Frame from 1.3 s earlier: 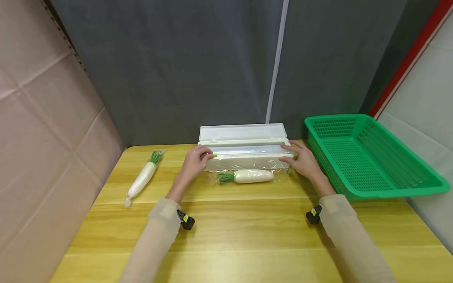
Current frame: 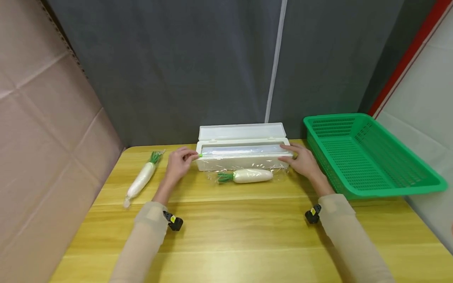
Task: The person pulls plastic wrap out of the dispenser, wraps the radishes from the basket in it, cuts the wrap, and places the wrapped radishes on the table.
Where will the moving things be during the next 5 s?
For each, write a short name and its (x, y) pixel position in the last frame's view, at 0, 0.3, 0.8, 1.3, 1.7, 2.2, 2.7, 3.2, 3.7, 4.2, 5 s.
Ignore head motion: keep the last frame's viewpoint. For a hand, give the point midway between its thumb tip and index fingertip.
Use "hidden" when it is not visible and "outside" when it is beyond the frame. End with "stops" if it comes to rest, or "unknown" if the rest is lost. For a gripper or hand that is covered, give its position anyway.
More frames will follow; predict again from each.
sheet of clear plastic wrap: (247, 167) (247, 167) (247, 167) (247, 167) (247, 167) (247, 167) (247, 167) (247, 167) (247, 168) (248, 172) (247, 176)
left hand: (198, 155) (196, 156) (196, 157) (198, 154) (205, 157) (205, 158) (205, 158) (205, 159) (204, 161) (204, 166) (206, 180)
right hand: (281, 152) (281, 152) (281, 152) (285, 153) (283, 154) (284, 154) (287, 154) (287, 154) (287, 156) (289, 160) (288, 170)

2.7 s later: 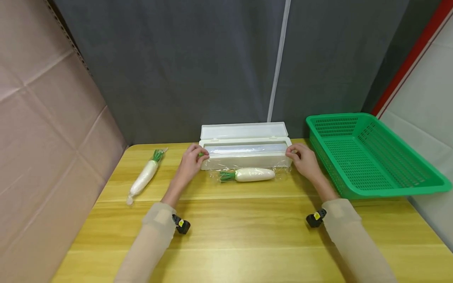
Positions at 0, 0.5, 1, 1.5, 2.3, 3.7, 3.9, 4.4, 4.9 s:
left hand: (208, 157) (208, 157) (206, 160) (206, 165) (209, 179) (213, 181) (214, 181) (218, 173) (220, 174)
right hand: (289, 153) (289, 153) (289, 155) (291, 159) (289, 169) (287, 180) (287, 180) (284, 172) (278, 177)

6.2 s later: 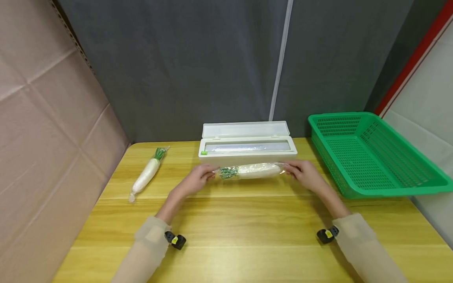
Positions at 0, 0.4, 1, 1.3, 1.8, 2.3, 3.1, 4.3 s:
white radish with green top: (252, 170) (252, 167) (252, 163) (250, 163) (248, 161) (247, 163) (242, 156) (223, 148)
sheet of clear plastic wrap: (252, 170) (252, 167) (252, 163) (250, 163) (248, 161) (248, 163) (242, 156) (223, 148)
left hand: (216, 172) (218, 172) (213, 166) (211, 162) (214, 157) (215, 153) (230, 155) (222, 145)
right hand: (284, 167) (284, 164) (286, 162) (285, 162) (281, 164) (264, 170) (251, 174) (243, 166)

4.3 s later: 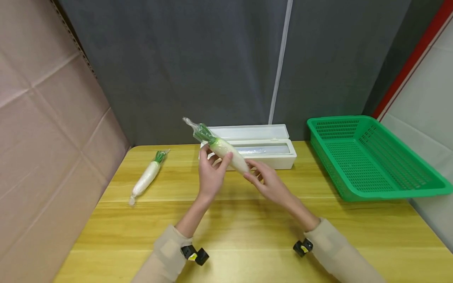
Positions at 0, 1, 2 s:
white radish with green top: (223, 150) (202, 148) (182, 163)
sheet of clear plastic wrap: (223, 150) (202, 148) (182, 163)
left hand: (223, 147) (201, 146) (182, 160)
right hand: (243, 169) (256, 164) (274, 162)

